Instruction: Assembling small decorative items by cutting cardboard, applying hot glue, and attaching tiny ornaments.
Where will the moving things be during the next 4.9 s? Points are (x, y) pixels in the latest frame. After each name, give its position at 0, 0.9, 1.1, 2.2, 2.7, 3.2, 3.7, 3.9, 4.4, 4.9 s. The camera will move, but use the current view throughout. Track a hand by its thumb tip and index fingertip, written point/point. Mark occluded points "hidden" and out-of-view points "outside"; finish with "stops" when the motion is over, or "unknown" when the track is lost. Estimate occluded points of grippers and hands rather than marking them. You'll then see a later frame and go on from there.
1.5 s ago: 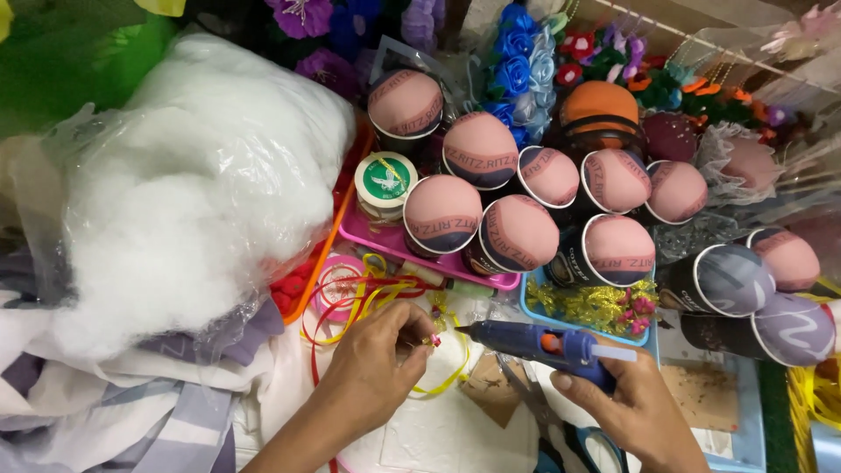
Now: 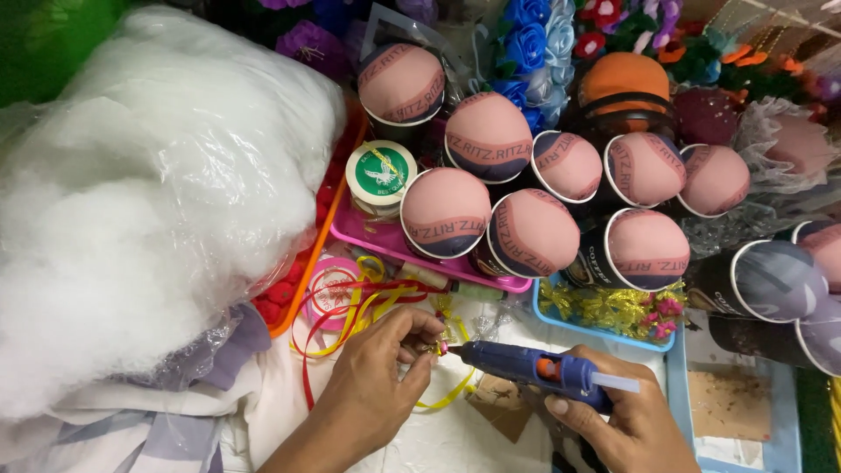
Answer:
blue hot glue gun: (541, 369) (544, 369) (544, 369) (547, 370) (548, 366) (551, 366) (548, 367) (543, 377) (535, 398) (541, 390)
left hand: (430, 357)/(441, 335) (428, 355)/(441, 336) (429, 356)/(440, 337) (427, 355)/(440, 337) (428, 356)/(439, 339) (427, 355)/(438, 339) (432, 354)/(439, 339) (434, 354)/(439, 338) (434, 344)/(426, 325) (436, 345)/(424, 325)
right hand: (549, 392)/(554, 394) (551, 393)/(561, 398) (550, 392)/(562, 401) (554, 394)/(577, 403) (554, 392)/(566, 396) (563, 393)/(570, 398) (556, 391)/(569, 399) (549, 400)/(558, 394) (549, 426)/(557, 402) (546, 412)/(556, 399)

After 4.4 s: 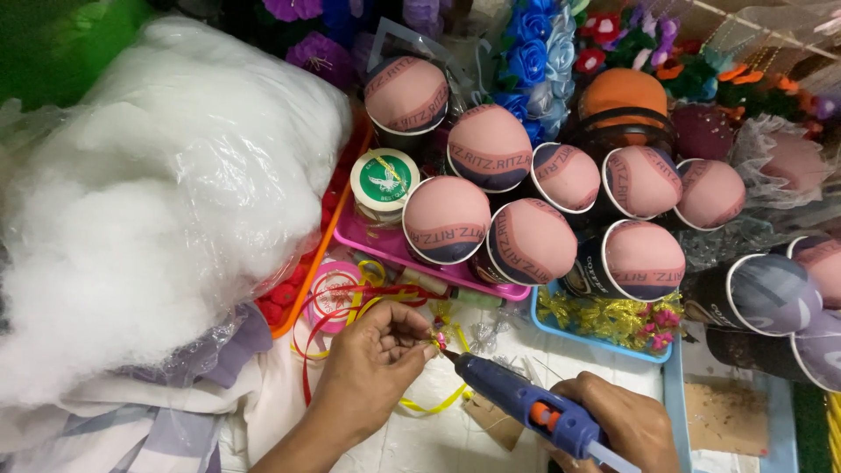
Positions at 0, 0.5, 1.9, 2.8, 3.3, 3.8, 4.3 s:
blue hot glue gun: (532, 405) (538, 397) (557, 375) (569, 376) (778, 442) outside outside
small gold and pink ornament: (438, 342) (439, 343) (445, 342) (444, 332) (438, 340) (447, 336) (434, 323)
left hand: (433, 349)/(426, 330) (435, 350)/(424, 330) (436, 345)/(447, 320) (425, 342)/(440, 311) (423, 349)/(438, 326) (435, 342)/(439, 314) (416, 328)/(422, 302)
right hand: (545, 432)/(553, 409) (542, 418)/(552, 406) (561, 400)/(559, 393) (565, 396)/(567, 389) outside/(763, 447) outside outside

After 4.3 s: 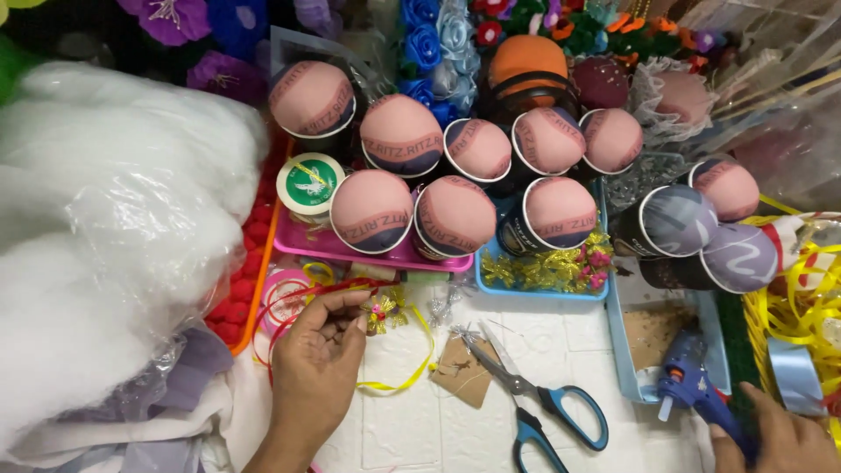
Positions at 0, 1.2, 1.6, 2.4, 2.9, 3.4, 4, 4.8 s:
small gold and pink ornament: (382, 311) (363, 318) (380, 311) stops
thin yellow ribbon: (405, 384) (405, 384) (405, 384) (419, 394) (424, 391) (406, 413) (406, 413) (378, 429)
left hand: (363, 320)/(365, 295) (336, 323)/(350, 306) (360, 316)/(367, 306) (423, 377)/(423, 357) (423, 377)/(416, 372) (392, 371)/(386, 372) (424, 410)/(397, 379) (324, 327)/(327, 321)
right hand: (715, 432)/(750, 385) (409, 344)/(406, 322) (429, 360)/(433, 336) (470, 383)/(465, 370) (516, 387)/(513, 374) (507, 398)/(505, 387) (522, 343)/(525, 331) (539, 332)/(542, 341)

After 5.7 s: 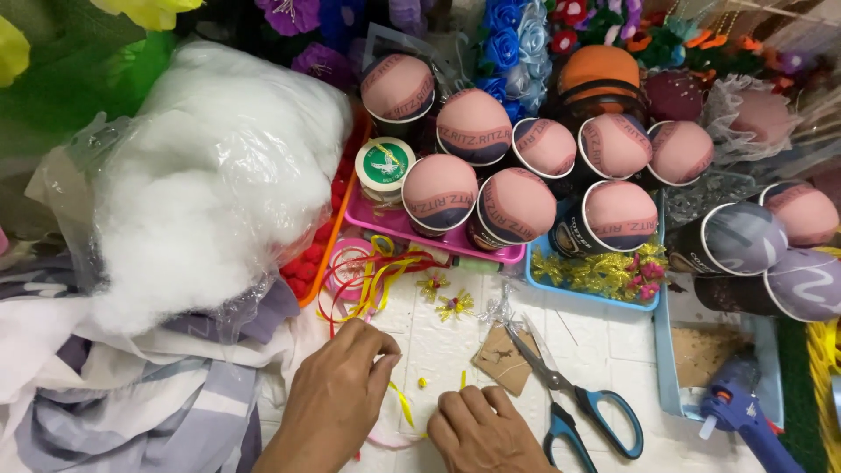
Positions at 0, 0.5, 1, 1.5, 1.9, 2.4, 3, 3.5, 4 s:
thin pink ribbon: (388, 441) (388, 441) (374, 426) (402, 416) (400, 390) (402, 398) (447, 383) (473, 410) (440, 412)
thin yellow ribbon: (402, 405) (391, 411) (403, 431) (435, 458) stops
left hand: (394, 359)/(390, 358) (371, 346)/(351, 325) (356, 329)/(351, 322) (377, 353)/(378, 349) (411, 400)/(416, 377) (410, 393)/(416, 380) (417, 380)/(400, 392) (457, 405)/(444, 403) (453, 340)/(435, 339)
right hand: (436, 425)/(447, 421) (405, 454)/(412, 448) (448, 440)/(444, 428) (460, 412)/(454, 401) (428, 396)/(414, 358) (432, 398)/(415, 377) (471, 411)/(472, 436) (503, 411)/(512, 433) (478, 422)/(489, 424)

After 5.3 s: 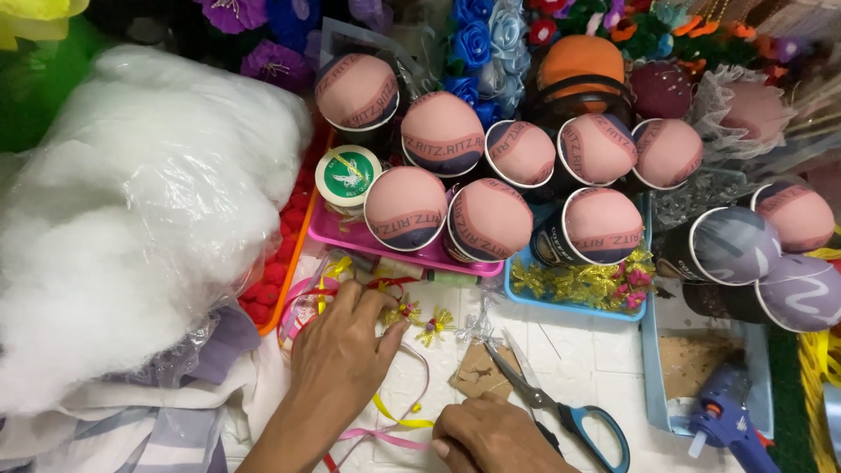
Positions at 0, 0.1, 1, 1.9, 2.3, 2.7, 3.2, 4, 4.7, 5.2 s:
blue hot glue gun: (727, 413) (727, 413) (727, 413) (727, 413) (727, 413) (727, 413) (728, 420) (594, 462) (591, 456) (595, 453)
thin pink ribbon: (388, 438) (397, 431) (463, 402) (471, 409) (498, 393) (498, 381) (495, 372) (499, 380) stops
left hand: (405, 325)/(387, 309) (408, 329)/(393, 311) (465, 408)/(473, 394) (469, 408)/(475, 357) (478, 406)/(483, 369) (480, 402)/(481, 395) (472, 393)/(483, 381) (480, 400)/(480, 399) (482, 402)/(481, 405) (484, 402)/(482, 406)
right hand: (437, 443)/(452, 444) (442, 436)/(453, 438) (582, 357)/(577, 358) (490, 397)/(495, 409) (535, 366)/(535, 380) (646, 407)/(643, 381) outside/(762, 429) outside/(594, 465) outside/(594, 463) outside

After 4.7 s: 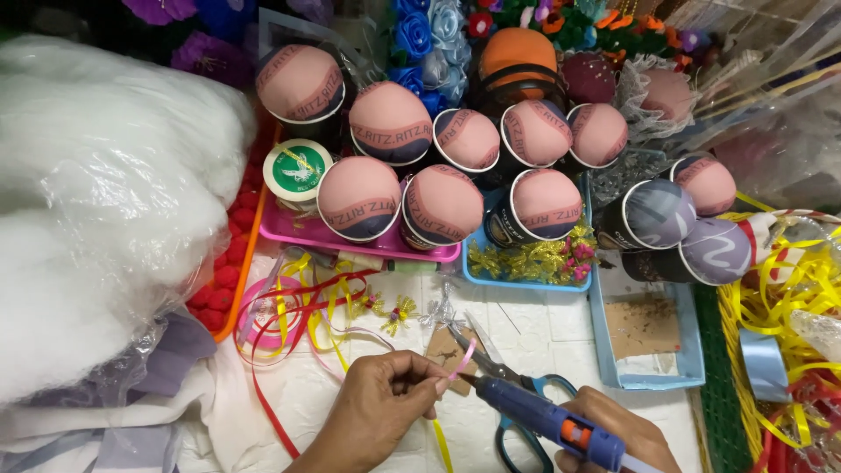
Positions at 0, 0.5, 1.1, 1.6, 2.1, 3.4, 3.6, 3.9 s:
right hand: (557, 445)/(555, 426) (571, 438)/(564, 436) (558, 443)/(558, 433) (563, 431)/(569, 441) (564, 434)/(588, 441) stops

